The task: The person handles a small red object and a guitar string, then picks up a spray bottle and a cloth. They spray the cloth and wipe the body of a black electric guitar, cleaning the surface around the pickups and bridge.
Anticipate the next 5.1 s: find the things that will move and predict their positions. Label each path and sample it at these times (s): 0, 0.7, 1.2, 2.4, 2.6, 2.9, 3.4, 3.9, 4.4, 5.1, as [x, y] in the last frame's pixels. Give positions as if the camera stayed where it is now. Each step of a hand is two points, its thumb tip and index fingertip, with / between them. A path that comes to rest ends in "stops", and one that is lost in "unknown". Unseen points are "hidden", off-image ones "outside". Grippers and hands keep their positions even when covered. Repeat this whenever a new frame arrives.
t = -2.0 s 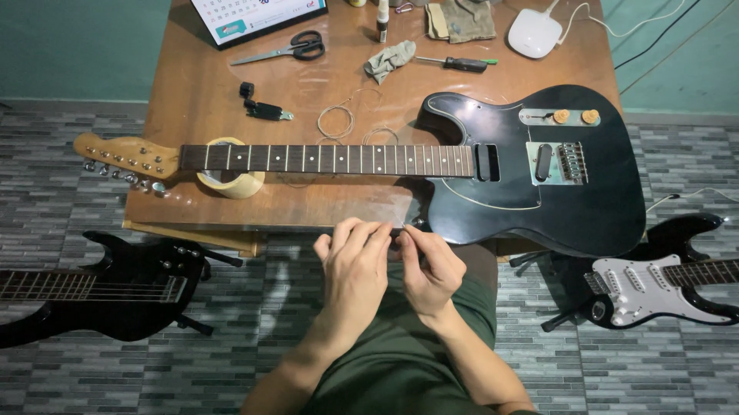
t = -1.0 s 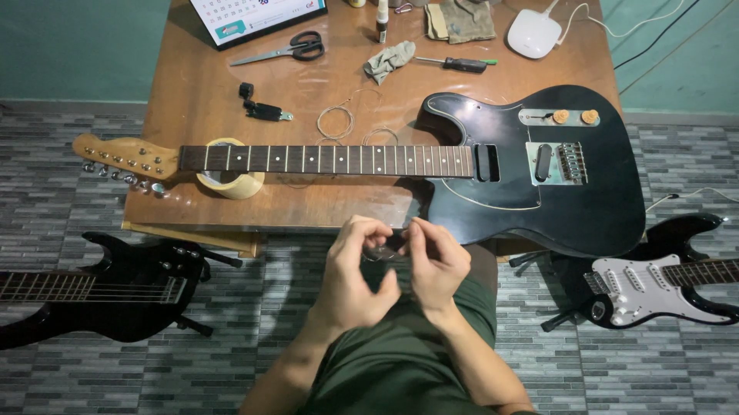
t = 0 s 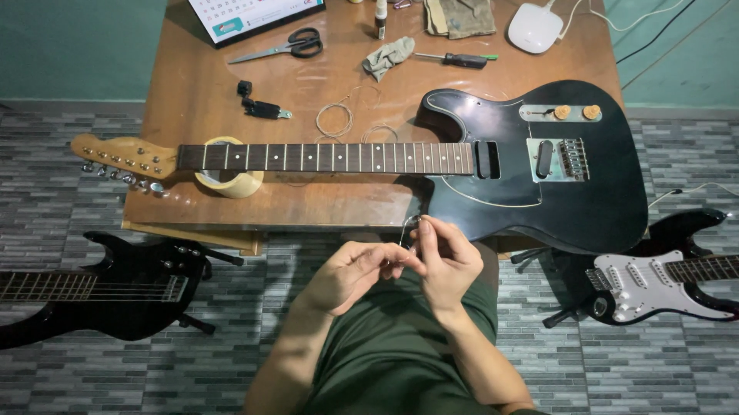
coiled guitar string with red tag: [404, 235] [404, 236] [396, 243] [407, 251] [399, 251] [393, 252] stops
left hand: [387, 248]/[419, 255] [405, 252]/[407, 244] [389, 249]/[394, 224] [383, 250]/[406, 247] [387, 244]/[408, 240] [382, 236]/[399, 241] [373, 238]/[373, 261] [386, 250]/[382, 271] [382, 242]/[379, 265] [385, 233]/[391, 247]
right hand: [424, 222]/[422, 217] [423, 227]/[423, 222] [425, 228]/[422, 222] [418, 229]/[411, 226] [418, 228]/[413, 223] [415, 228]/[406, 223] [410, 225]/[398, 245] [414, 227]/[394, 231] [412, 233]/[402, 230] [405, 256]/[397, 255]

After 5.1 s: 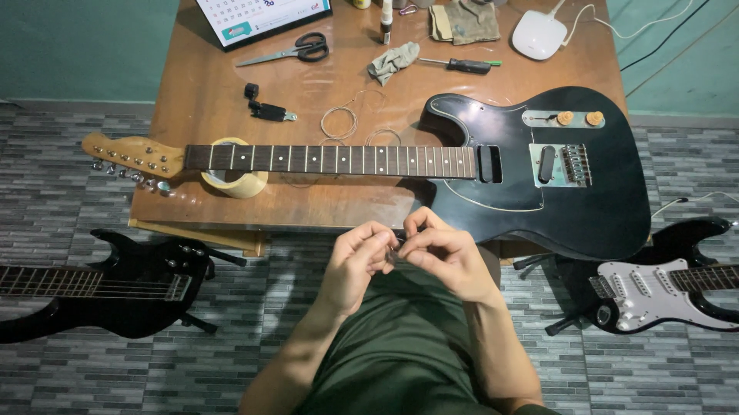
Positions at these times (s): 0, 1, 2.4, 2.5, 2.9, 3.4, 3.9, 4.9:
left hand: [387, 235]/[394, 248] [381, 227]/[396, 231] [373, 227]/[383, 221] [374, 228]/[384, 221] [374, 228]/[384, 222] [386, 235]/[393, 232] [392, 239]/[398, 242] [388, 242]/[395, 246]
right hand: [408, 257]/[399, 256] [407, 234]/[401, 226] [403, 241]/[400, 236] [404, 243]/[399, 240] [397, 246]/[395, 247] [401, 241]/[398, 239] [403, 237]/[400, 236] [398, 234]/[389, 233]

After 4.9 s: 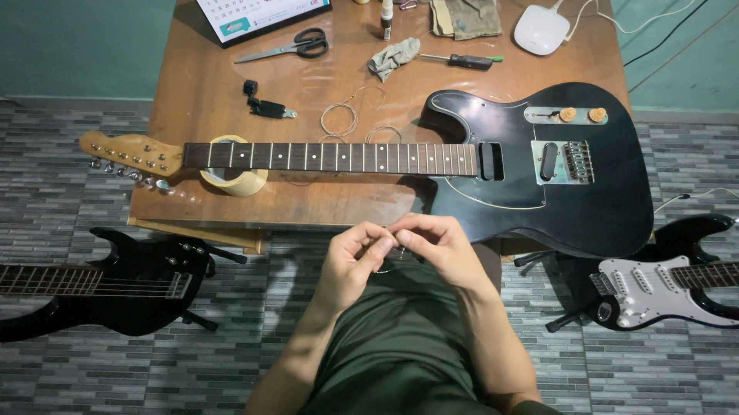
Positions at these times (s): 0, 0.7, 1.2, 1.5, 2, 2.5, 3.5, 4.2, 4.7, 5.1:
coiled guitar string with red tag: [390, 252] [395, 244] [389, 249] [394, 240] [395, 239] [391, 237] [329, 93] [301, 89] stops
plain coiled guitar string: [299, 169] [299, 169] [299, 169] [299, 169] [299, 169] [299, 169] hidden hidden [355, 224] [351, 220]
left hand: [388, 240]/[395, 244] [384, 238]/[395, 245] [378, 231]/[390, 237] [353, 219]/[378, 214] [387, 242]/[391, 235] [378, 239]/[382, 232] [345, 179]/[341, 195] [343, 186]/[334, 200] [319, 209]/[336, 208] [323, 206]/[337, 203]
right hand: [398, 233]/[389, 232] [417, 221]/[411, 217] [408, 234]/[402, 223] [411, 227]/[407, 224] [416, 226]/[410, 221] [413, 226]/[410, 220] [327, 77]/[334, 90] [371, 85]/[364, 80] [386, 214]/[370, 218] [386, 235]/[377, 201]

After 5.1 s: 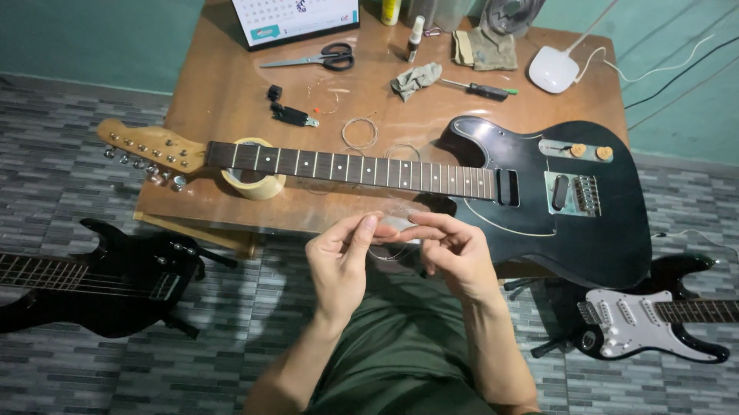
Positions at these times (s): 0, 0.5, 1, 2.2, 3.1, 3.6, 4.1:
plain coiled guitar string: [390, 234] [387, 239] [387, 221] hidden [358, 122] [348, 106] [348, 106]
left hand: [371, 218]/[383, 216] [363, 224]/[376, 220] [356, 219]/[363, 205] [361, 208]/[353, 198] [422, 144]/[383, 108] [402, 178]/[388, 157] [389, 201]/[380, 196]
right hand: [423, 251]/[413, 217] [420, 249]/[406, 220] [406, 206]/[403, 202] [419, 181]/[426, 158] [443, 227]/[459, 200] [483, 179]/[490, 163] [428, 87]/[432, 78]

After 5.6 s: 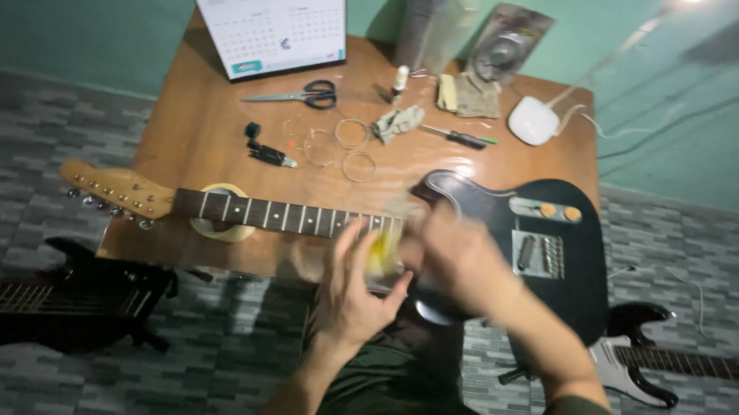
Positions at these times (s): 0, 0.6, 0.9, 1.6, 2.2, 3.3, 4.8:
yellow bottle with black flip cap: [382, 251] [406, 334] [392, 313] [398, 297] [403, 297] [442, 263] [397, 301]
stained olive-brown cloth: [477, 96] [477, 96] [477, 96] [525, 124] [432, 292] [476, 261] [444, 283]
left hand: [403, 281]/[373, 245] [439, 354]/[421, 330] [428, 327]/[407, 305] [430, 316]/[399, 288] [415, 305]/[404, 310] [446, 270]/[444, 267] [430, 322]/[410, 314]
right hand: [408, 243]/[408, 221] [409, 287]/[407, 297] [474, 132]/[470, 133] [555, 108]/[566, 127] [451, 307]/[449, 293] [481, 279]/[471, 274] [466, 299]/[464, 296]

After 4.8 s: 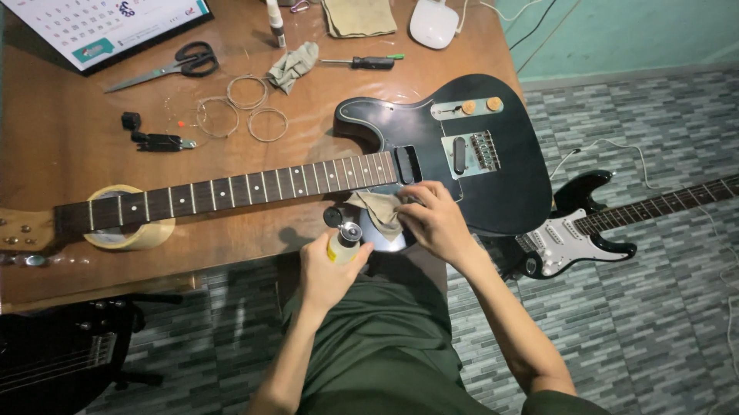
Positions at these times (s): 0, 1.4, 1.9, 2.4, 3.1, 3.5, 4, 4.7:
yellow bottle with black flip cap: [343, 244] [345, 245] [361, 250] [375, 259] [371, 207] [376, 208] [375, 213] [375, 204]
stained olive-brown cloth: [379, 209] [408, 228] [418, 202] [416, 223] [387, 221] [393, 227] [399, 229] [415, 215]
left hand: [370, 248]/[348, 248] [370, 248]/[350, 237] [385, 256]/[367, 252] [398, 264]/[379, 260] [351, 203]/[350, 208] [354, 202]/[356, 206] [354, 210]/[356, 209] [358, 212]/[357, 198]
right hand: [402, 215]/[399, 213] [421, 211]/[415, 207] [420, 223]/[426, 228] [430, 204]/[416, 209] [393, 191]/[379, 209] [408, 191]/[395, 200] [414, 196]/[395, 190] [433, 194]/[416, 186]

